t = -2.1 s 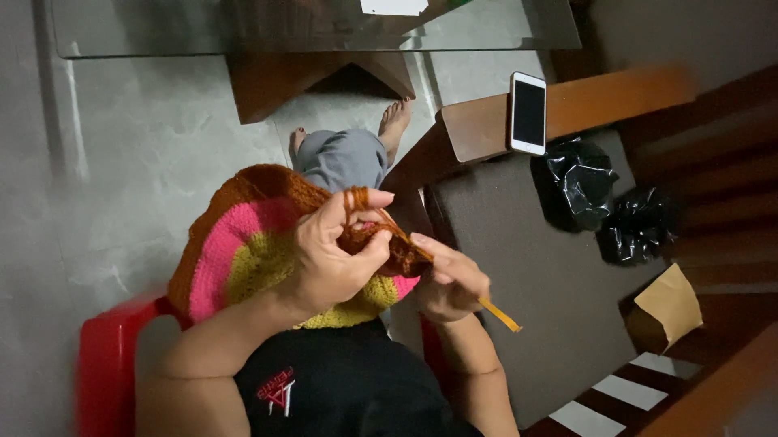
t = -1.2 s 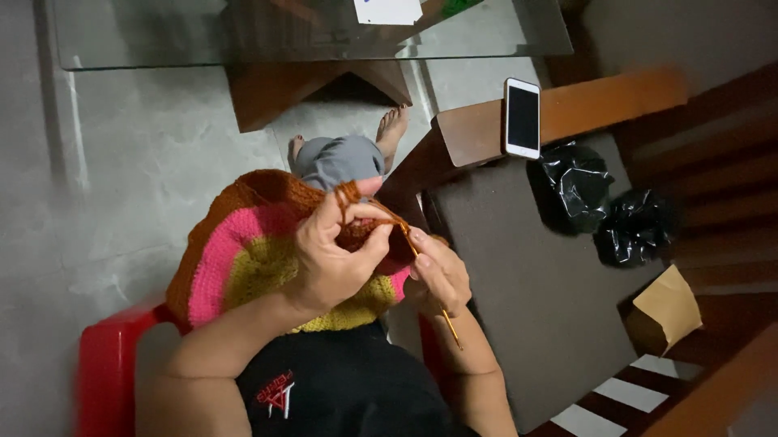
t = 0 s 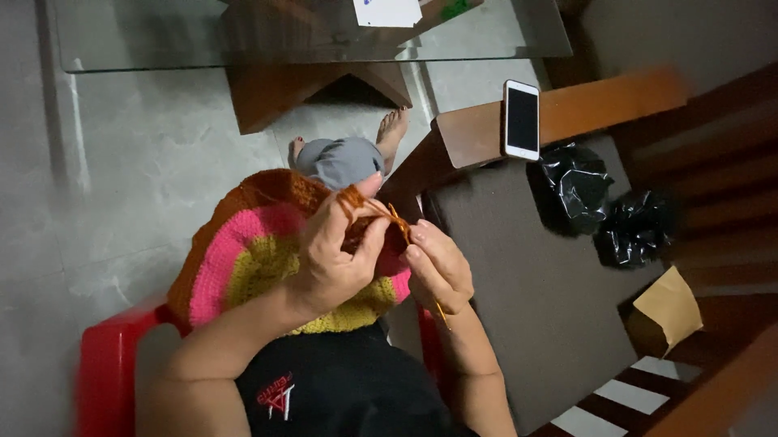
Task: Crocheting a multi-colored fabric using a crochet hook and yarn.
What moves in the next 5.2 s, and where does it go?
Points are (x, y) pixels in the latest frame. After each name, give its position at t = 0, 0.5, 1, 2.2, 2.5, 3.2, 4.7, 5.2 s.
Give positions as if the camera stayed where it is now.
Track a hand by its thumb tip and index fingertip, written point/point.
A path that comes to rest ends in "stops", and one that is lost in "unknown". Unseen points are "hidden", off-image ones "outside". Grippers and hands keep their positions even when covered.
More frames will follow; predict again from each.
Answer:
orange crochet hook: (419, 267) (419, 259) (439, 285) (439, 283) (438, 271) (408, 261) (439, 237) (441, 250)
brown yarn strand: (351, 195) (352, 177) (367, 190) (375, 202) (390, 203) (350, 189) (342, 161) (342, 158)
left hand: (384, 213)/(378, 176) (398, 234)/(372, 161) (401, 257)/(398, 189) (392, 233)/(398, 200) (385, 227)/(410, 201) (378, 203)/(379, 198) (397, 242)/(356, 145) (395, 235)/(349, 140)
right hand: (402, 257)/(404, 254) (408, 250)/(406, 253) (421, 285)/(423, 270) (414, 271)/(419, 267) (423, 249)/(421, 255) (397, 260)/(390, 250) (420, 237)/(427, 234) (430, 244)/(423, 239)

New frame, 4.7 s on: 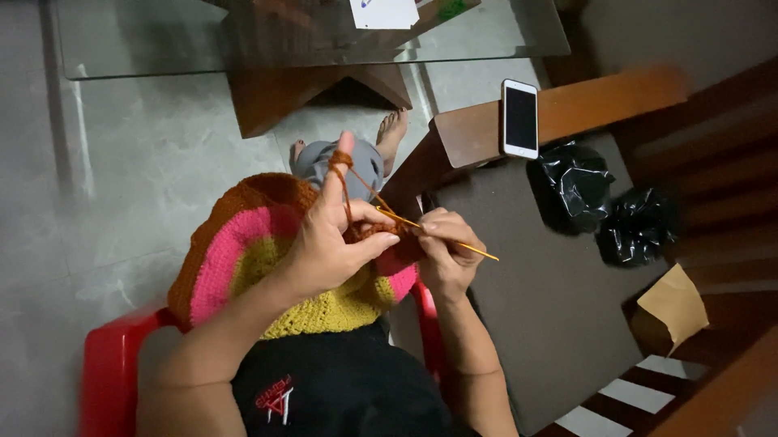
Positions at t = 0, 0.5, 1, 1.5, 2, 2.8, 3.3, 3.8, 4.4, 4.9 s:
orange crochet hook: (438, 234) (439, 247) (417, 235) (444, 221) (456, 226) (428, 284) (416, 262) (435, 280) (438, 285) (444, 265)
brown yarn strand: (340, 160) (340, 158) (346, 160) (360, 174) (361, 180) (363, 193) (364, 182) (365, 193) (388, 213) (356, 186)
left hand: (396, 240)/(353, 145) (393, 233)/(347, 139) (393, 242)/(366, 152) (386, 247)/(383, 169) (383, 244)/(388, 180) (384, 223)/(389, 181) (397, 251)/(387, 173) (383, 235)/(393, 188) (383, 227)/(394, 225) (381, 229)/(380, 193)
right hand: (419, 235)/(426, 232) (428, 241)/(421, 237) (414, 247)/(401, 239) (455, 217)/(445, 214) (469, 221)/(456, 217) (407, 273)/(406, 265) (408, 276)/(408, 268) (426, 291)/(417, 274) (414, 267)/(410, 267) (434, 259)/(425, 248)

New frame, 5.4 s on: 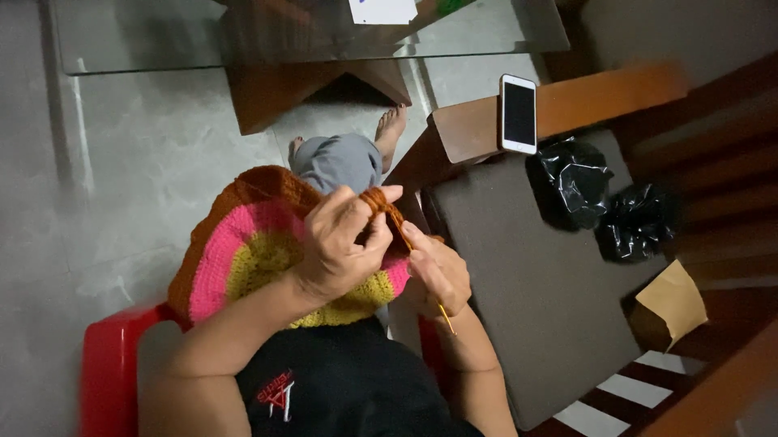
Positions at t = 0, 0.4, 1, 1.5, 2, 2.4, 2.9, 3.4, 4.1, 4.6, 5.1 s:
orange crochet hook: (423, 274) (429, 271) (427, 254) (415, 248) (429, 262) (427, 271) (460, 260) (448, 224) (450, 252) (454, 233) (456, 218)
brown yarn strand: (374, 199) (391, 192) (364, 181) (356, 162) (351, 166) (354, 172) (365, 181) (370, 178) (367, 177) (382, 191) (345, 194)
left hand: (375, 209)/(389, 201) (381, 219)/(401, 202) (386, 209)/(389, 183) (402, 228)/(374, 148) (390, 225)/(379, 157) (381, 221)/(385, 174) (383, 229)/(393, 187) (400, 228)/(395, 162) (393, 240)/(396, 170) (408, 244)/(413, 187) (362, 233)/(369, 216)
right hand: (404, 271)/(400, 259) (413, 252)/(405, 255) (415, 235)/(407, 245) (402, 256)/(406, 249) (416, 264)/(413, 255) (411, 270)/(412, 256) (455, 265)/(449, 259) (457, 228)/(444, 224) (446, 254)/(436, 246) (461, 237)/(445, 229) (472, 213)/(458, 216)

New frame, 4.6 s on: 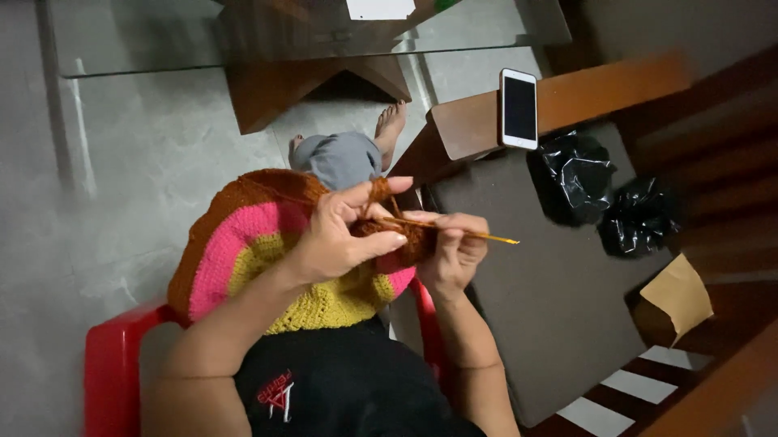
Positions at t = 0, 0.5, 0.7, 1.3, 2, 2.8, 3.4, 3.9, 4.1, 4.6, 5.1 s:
orange crochet hook: (452, 231) (455, 215) (461, 237) (437, 242) (458, 252) (462, 226) (439, 235) (447, 224) (459, 220) (461, 242) (453, 269)
brown yarn strand: (379, 189) (341, 193) (375, 164) (370, 167) (367, 174) (356, 191) (349, 158) (361, 166) (359, 168) (352, 172) (355, 172)
left hand: (406, 242)/(410, 184) (359, 232)/(365, 215) (410, 242)/(389, 142) (404, 242)/(386, 148) (382, 241)/(393, 166) (374, 204)/(379, 198) (404, 234)/(391, 171) (396, 231)/(382, 152) (394, 227)/(386, 154) (394, 224)/(382, 158) (394, 229)/(387, 165)
right hand: (460, 234)/(443, 227) (471, 211)/(457, 213) (464, 240)/(456, 232) (426, 245)/(421, 235) (460, 261)/(445, 247) (473, 226)/(461, 223) (428, 232)/(430, 230) (460, 228)/(450, 221) (478, 219)/(463, 216) (463, 243)/(454, 243) (442, 282)/(435, 263)

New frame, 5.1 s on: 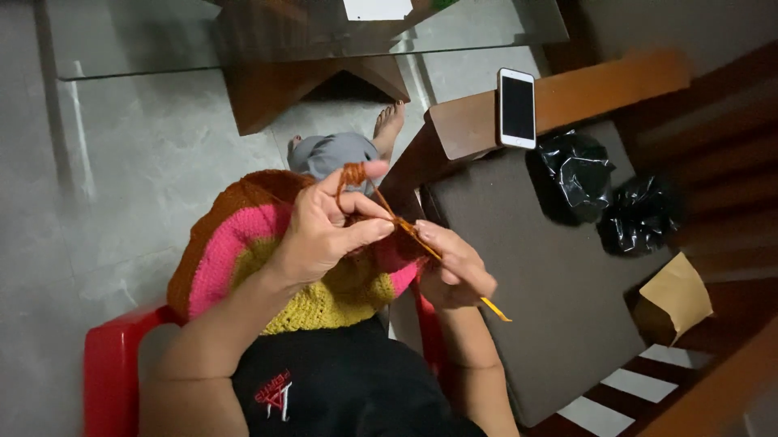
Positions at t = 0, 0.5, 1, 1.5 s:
orange crochet hook: (452, 269) (455, 248) (420, 236) (475, 257)
brown yarn strand: (354, 174) (374, 187) (370, 179) (363, 195)
left hand: (393, 230)/(386, 166) (405, 239)/(403, 177) (409, 236)/(400, 163) (392, 236)/(394, 200)
right hand: (442, 283)/(435, 264) (458, 254)/(448, 243) (406, 237)/(410, 233) (488, 266)/(470, 259)

